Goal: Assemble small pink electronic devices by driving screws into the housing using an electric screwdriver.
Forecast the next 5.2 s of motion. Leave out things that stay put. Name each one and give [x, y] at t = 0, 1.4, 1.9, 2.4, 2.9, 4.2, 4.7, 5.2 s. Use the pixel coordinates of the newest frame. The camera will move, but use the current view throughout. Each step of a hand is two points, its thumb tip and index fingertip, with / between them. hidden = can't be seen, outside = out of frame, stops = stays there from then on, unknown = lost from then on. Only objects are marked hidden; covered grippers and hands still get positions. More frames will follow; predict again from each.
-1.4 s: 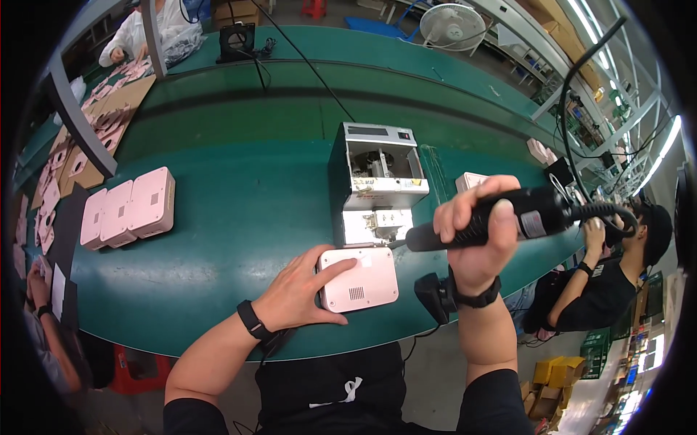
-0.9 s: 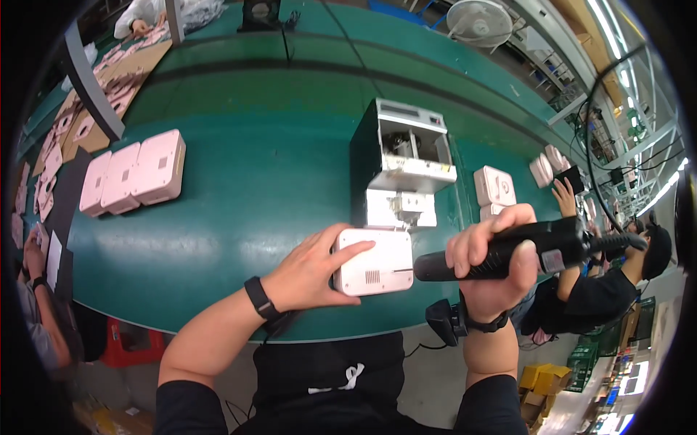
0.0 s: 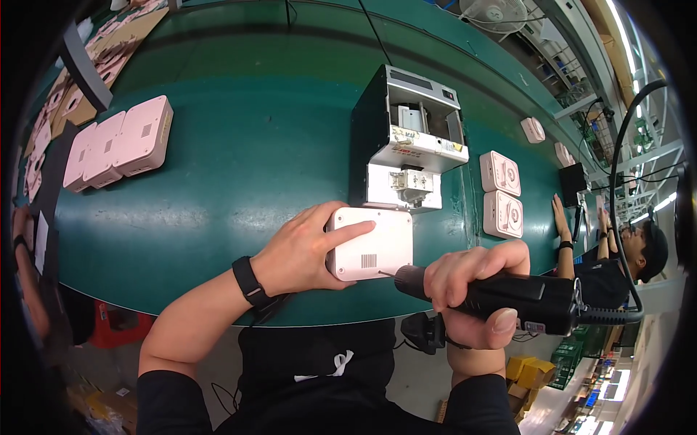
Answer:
black electric screwdriver: [495, 296] [466, 312] [405, 313] [402, 312] [465, 341] [439, 380] [438, 379] [440, 367]
pink electronic device: [371, 244] [362, 244] [359, 240] [362, 242] [361, 244] [487, 268] [507, 283] [504, 256]
left hand: [344, 278]/[373, 227] [352, 277]/[374, 223] [356, 275]/[380, 227] [355, 277]/[378, 227] [355, 281]/[378, 230] [402, 260]/[406, 227] [442, 294]/[477, 281] [469, 272]/[499, 254]
right hand: [512, 321]/[486, 263] [499, 367]/[469, 265] [424, 427]/[424, 309] [424, 421]/[423, 305] outside/[506, 339] [409, 380]/[438, 355] [404, 386]/[435, 360] [418, 394]/[444, 357]

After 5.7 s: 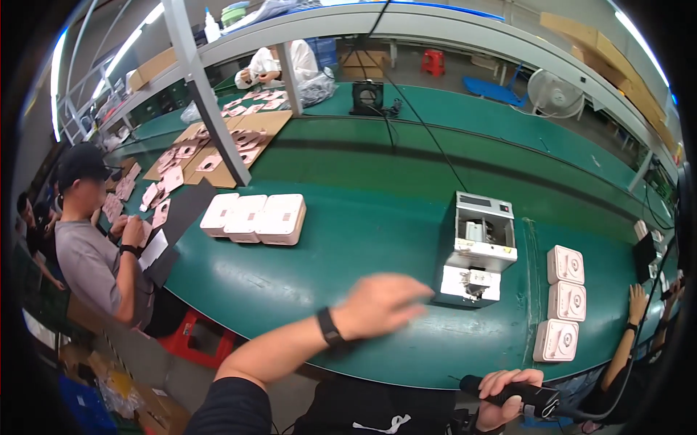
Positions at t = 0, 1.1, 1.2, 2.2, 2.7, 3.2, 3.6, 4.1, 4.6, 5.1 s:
black electric screwdriver: [514, 393] [529, 343] [527, 341] [536, 290] [528, 295] [527, 295] [537, 267] [511, 286] [500, 280] [537, 284]
pink electronic device: [282, 219] [427, 334] [426, 335] [427, 331] [427, 332] [429, 333] [427, 332] [426, 333] [424, 331] [431, 333]
left hand: [417, 311]/[422, 287] [395, 361]/[433, 333] [395, 360]/[431, 329] [395, 359]/[423, 320] [395, 359]/[422, 321] [395, 360]/[423, 323] [394, 358]/[425, 321] [396, 359]/[427, 321] stops
right hand: [512, 401]/[517, 376] [518, 336]/[537, 320] [518, 333]/[538, 318] [537, 265]/[530, 263] [525, 283]/[522, 277] [520, 285]/[518, 277] [543, 243]/[537, 240] [511, 272]/[508, 264] [495, 271]/[493, 264] [538, 264]/[533, 256]

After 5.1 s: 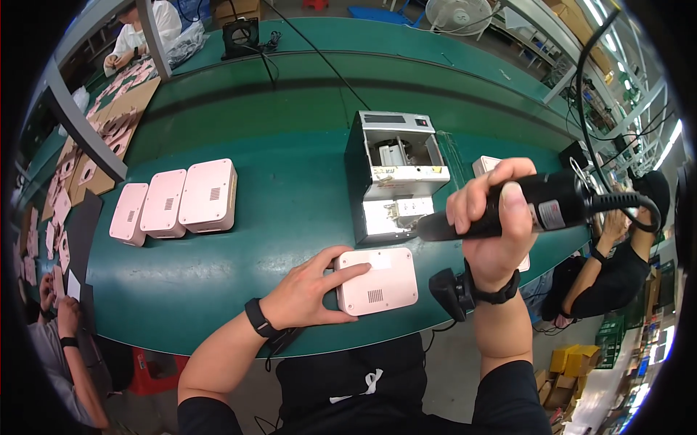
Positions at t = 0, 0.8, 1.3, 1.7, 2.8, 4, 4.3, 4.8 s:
black electric screwdriver: [503, 209] [467, 208] [447, 224] [457, 228] [503, 195] [522, 277] [535, 246] [509, 208]
pink electronic device: [376, 281] [398, 270] [404, 262] [408, 256] [401, 275] stops
left hand: [350, 319]/[370, 269] [385, 307]/[399, 257] [402, 307]/[424, 261] [401, 305]/[422, 259] [378, 307]/[404, 259] [370, 311]/[401, 260] [375, 311]/[403, 262] [376, 308]/[403, 259]
right hand: [502, 185]/[490, 174] [462, 201]/[454, 188] [432, 212]/[437, 201] [442, 215]/[440, 200] [499, 168]/[488, 166] [529, 275]/[514, 258] [553, 238]/[530, 218] [512, 183]/[495, 178]

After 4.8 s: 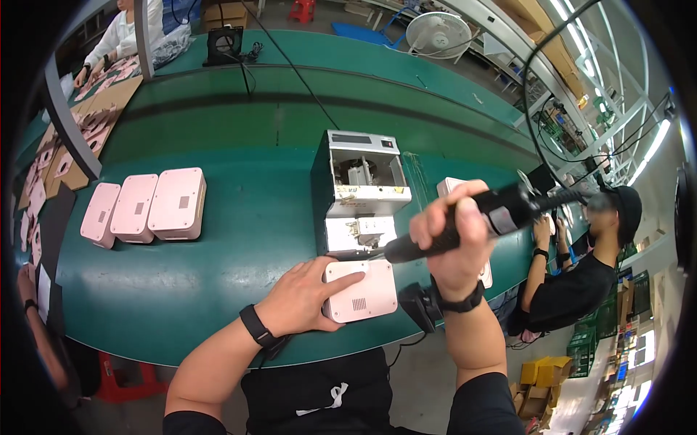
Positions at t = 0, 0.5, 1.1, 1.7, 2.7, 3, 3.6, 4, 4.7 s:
black electric screwdriver: [466, 224] [470, 312] [454, 318] [474, 284] [435, 334] [410, 336] [383, 347] [475, 361] [486, 396]
pink electronic device: [360, 290] [358, 288] [357, 288] [360, 287] [359, 286] [357, 288] [361, 288] [365, 288] [430, 279]
left hand: [337, 320]/[363, 273] [336, 320]/[362, 273] [335, 322]/[362, 275] [339, 320]/[363, 274] [340, 317]/[366, 272] [339, 319]/[362, 272] [340, 319]/[366, 273] [344, 323]/[366, 280] [414, 265]/[390, 252]
right hand: [469, 200]/[453, 195] [497, 311]/[472, 285] [473, 327]/[461, 296] [502, 281]/[480, 256] [462, 362]/[451, 300] [419, 377]/[418, 309] [386, 401]/[389, 329] [489, 406]/[481, 349] [460, 416]/[476, 383]

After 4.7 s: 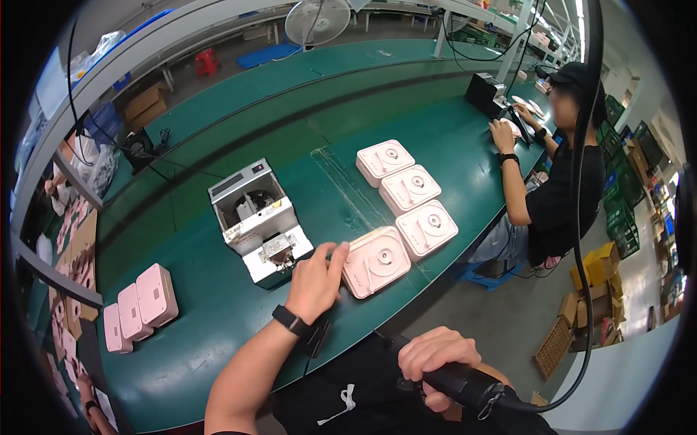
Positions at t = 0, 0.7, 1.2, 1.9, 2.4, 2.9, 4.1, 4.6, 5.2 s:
black electric screwdriver: [452, 377] [464, 353] [437, 361] [403, 308] [389, 287] [335, 219] [320, 228] [320, 231] [294, 204]
pink electronic device: [426, 228] [442, 211] [440, 181] [424, 191] stops
pink electronic device: [375, 262] [386, 233] [389, 197] [367, 198] stops
pink electronic device: [157, 295] [157, 295] [157, 295] [162, 294] [294, 324] [293, 312] stops
left hand: [352, 256]/[335, 252] [428, 249]/[450, 231] [444, 216]/[457, 193] [187, 303]/[157, 281] [302, 354]/[310, 320] [297, 349]/[281, 300] stops
right hand: [425, 406]/[432, 366] [444, 364]/[453, 343] [435, 387]/[445, 357] [387, 311]/[397, 286] [358, 291]/[374, 268] [304, 206]/[309, 192] [299, 225]/[303, 216] [298, 233]/[303, 223] [271, 185]/[275, 180]

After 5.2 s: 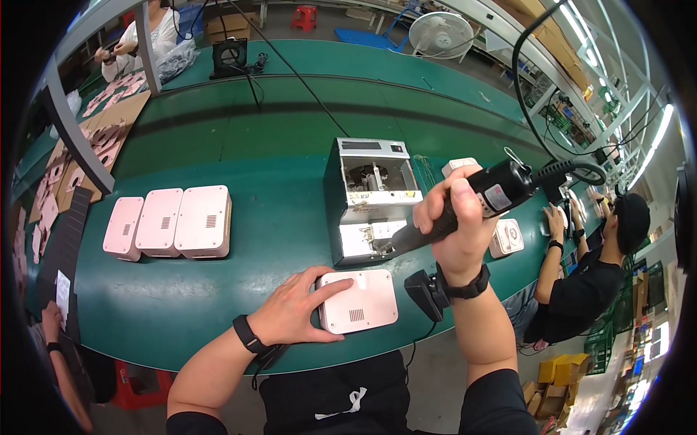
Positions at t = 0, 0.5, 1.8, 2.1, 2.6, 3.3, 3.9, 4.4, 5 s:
black electric screwdriver: [466, 208] [450, 236] [457, 210] [447, 242] [417, 245] [418, 252] [431, 263] [414, 254] [381, 261]
left hand: [338, 337]/[353, 283] [339, 336]/[352, 282] [341, 333]/[358, 285] [341, 332]/[359, 285] [344, 334]/[357, 287] [333, 278]/[326, 266] [331, 276]/[335, 264] [349, 340]/[338, 260] [354, 331]/[345, 269]
right hand: [460, 181]/[450, 175] [437, 224]/[427, 209] [459, 190]/[448, 186] [454, 225]/[434, 210] [424, 238]/[406, 219] [412, 253]/[401, 226] [439, 263]/[423, 226] [411, 252]/[398, 227] [371, 257]/[374, 229]

